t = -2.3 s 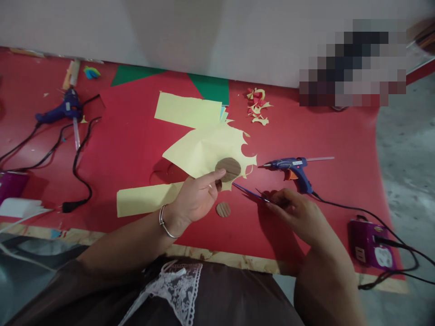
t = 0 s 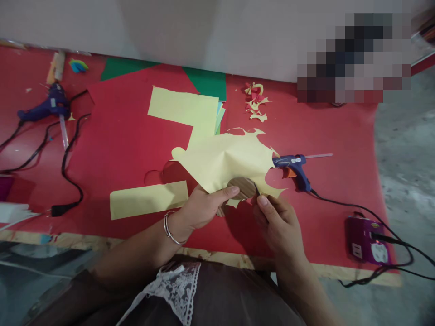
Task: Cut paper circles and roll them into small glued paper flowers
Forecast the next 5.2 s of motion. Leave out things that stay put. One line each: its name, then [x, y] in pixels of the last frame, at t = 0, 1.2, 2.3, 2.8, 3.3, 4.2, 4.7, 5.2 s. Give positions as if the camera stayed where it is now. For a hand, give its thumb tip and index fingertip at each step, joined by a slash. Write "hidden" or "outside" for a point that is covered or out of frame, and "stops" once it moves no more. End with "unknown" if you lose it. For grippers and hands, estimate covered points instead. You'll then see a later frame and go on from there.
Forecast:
yellow paper sheet with scalloped cut edges: [228, 161] hidden [255, 155] [239, 164] [242, 147] [263, 170] [252, 175] [247, 167]
larger brown cardboard disc: [242, 188] hidden [243, 190] [236, 183] [238, 186] [243, 191] [231, 191] [229, 193]
small thread snips: [259, 194] [259, 196] [273, 191] [254, 194] [258, 194] [263, 196] [251, 200] [248, 204]
right hand: [258, 196]/[254, 205] [259, 199]/[262, 212] [252, 195]/[262, 193] [255, 200]/[250, 203] [261, 196]/[253, 208] [265, 195]/[269, 218] [253, 198]/[253, 222] [250, 200]/[246, 222]

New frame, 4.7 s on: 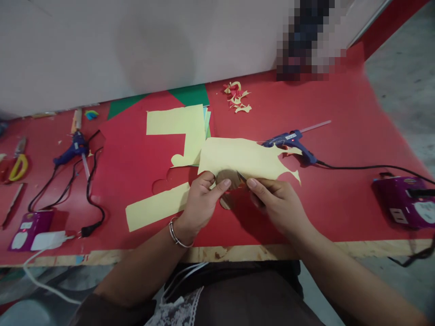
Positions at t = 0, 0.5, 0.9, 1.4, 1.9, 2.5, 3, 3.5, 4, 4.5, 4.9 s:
yellow paper sheet with scalloped cut edges: [243, 158] [235, 154] [247, 161] [249, 168] [250, 157] [243, 163] [235, 164] [233, 162] [236, 162] [237, 165] [241, 164]
larger brown cardboard disc: [228, 179] [227, 182] [230, 188] [228, 188] [228, 191] [228, 190] [227, 187] [226, 185] [224, 185] [226, 188] [225, 189]
left hand: [233, 180]/[220, 187] [231, 182]/[213, 192] [237, 186]/[224, 188] [236, 187]/[226, 183] [235, 191]/[219, 189] [234, 191]/[229, 193] [232, 187]/[228, 183] [231, 187]/[228, 178] [230, 186]/[230, 180] [231, 190]/[233, 187] [229, 193]/[232, 189]
right hand: [247, 178]/[258, 205] [245, 181]/[251, 207] [245, 185]/[258, 211] [245, 186]/[261, 209] [243, 186]/[258, 206] [244, 186]/[250, 201] [243, 183]/[249, 196] [240, 181]/[246, 193] [241, 181]/[244, 190] [241, 183]/[245, 191] [241, 185]/[244, 191]

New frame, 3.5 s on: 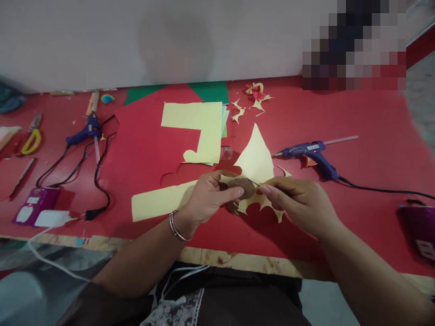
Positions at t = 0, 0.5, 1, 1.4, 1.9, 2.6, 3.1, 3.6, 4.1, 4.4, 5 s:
yellow paper sheet with scalloped cut edges: [258, 165] [262, 166] [261, 169] [265, 169] [257, 174] stops
small thread snips: [260, 186] [259, 186] [259, 187] [258, 188] [257, 188] [257, 190] [257, 190] [256, 191] [254, 193] [253, 193] [256, 190]
left hand: [248, 191]/[243, 181] [247, 190]/[246, 184] [247, 195]/[247, 191] [243, 197]/[246, 194] [244, 196]/[250, 193] [246, 198]/[251, 196] [244, 200]/[248, 199] [241, 203]/[243, 203] [238, 205]/[243, 206] [239, 208]/[240, 204] [242, 201]/[244, 200]
right hand: [260, 186]/[261, 200] [261, 187]/[259, 196] [259, 188]/[259, 197] [258, 190]/[258, 197] [258, 191]/[258, 198] [258, 192]/[257, 199] [259, 193]/[258, 200] [257, 194]/[257, 200] [255, 197]/[255, 202] [255, 197]/[254, 201] [258, 193]/[258, 199]

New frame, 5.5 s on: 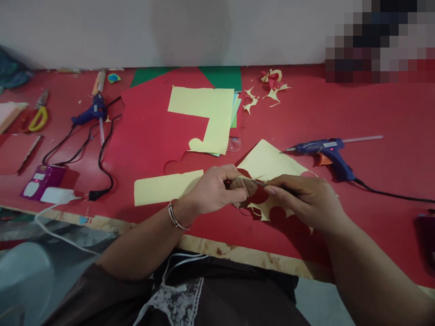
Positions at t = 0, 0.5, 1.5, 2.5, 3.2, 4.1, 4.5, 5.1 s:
yellow paper sheet with scalloped cut edges: [273, 167] [273, 167] [273, 167] [273, 167] [273, 167] [280, 185] [280, 183] [242, 149]
larger brown cardboard disc: [244, 187] [245, 188] [247, 192] [247, 198] [243, 194] [238, 198] stops
small thread snips: [263, 183] [264, 185] [263, 189] [260, 192] [278, 171] [294, 161] [303, 158] [301, 155]
left hand: [244, 195]/[247, 198] [243, 196]/[243, 200] [247, 201]/[239, 203] [243, 207]/[240, 208] [250, 185]/[242, 188] [257, 162]/[254, 151] [251, 157]/[253, 157] unknown
right hand: [265, 187]/[264, 194] [265, 188]/[265, 196] [264, 191]/[264, 199] [262, 195]/[262, 205] [273, 176]/[275, 178] [291, 168]/[292, 169] [298, 165]/[297, 167] [297, 160]/[297, 164]

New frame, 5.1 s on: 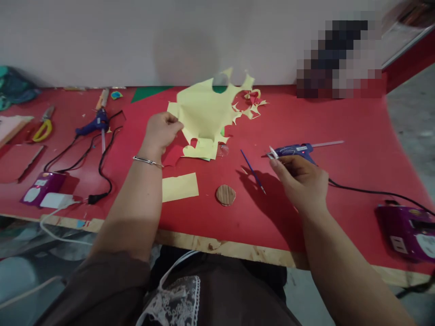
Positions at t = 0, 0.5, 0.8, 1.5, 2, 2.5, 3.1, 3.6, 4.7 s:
yellow paper sheet with scalloped cut edges: [226, 152] [194, 125] stops
small thread snips: [275, 157] [268, 171] [268, 171] [267, 173] [255, 167] stops
small yellow paper circle: hidden hidden hidden [228, 192] [231, 176] [231, 184] [234, 181] [234, 185] [239, 181]
right hand: [272, 161]/[275, 165] [262, 173]/[271, 175] [263, 173]/[272, 176] [263, 174]/[272, 175] [249, 182]/[245, 176] [248, 186]/[240, 184] [245, 186]/[242, 187] [245, 185]/[245, 188] [244, 185]/[248, 191]

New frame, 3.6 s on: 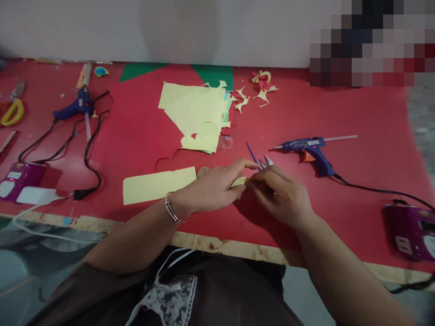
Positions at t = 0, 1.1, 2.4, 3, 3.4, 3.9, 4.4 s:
small yellow paper circle: [239, 182] [246, 178] [242, 178] [246, 180] [241, 173] [245, 171] [254, 170]
left hand: [247, 188]/[255, 171] [254, 179]/[240, 188] [245, 189]/[241, 188] [240, 177]/[241, 173] [250, 172]/[240, 172] [256, 170]/[242, 168] [261, 175]/[253, 175]
right hand: [252, 183]/[251, 186] [251, 183]/[254, 189] [253, 181]/[254, 188] [257, 181]/[260, 188] [255, 182]/[252, 178] [255, 182]/[248, 179] [259, 174]/[258, 177]

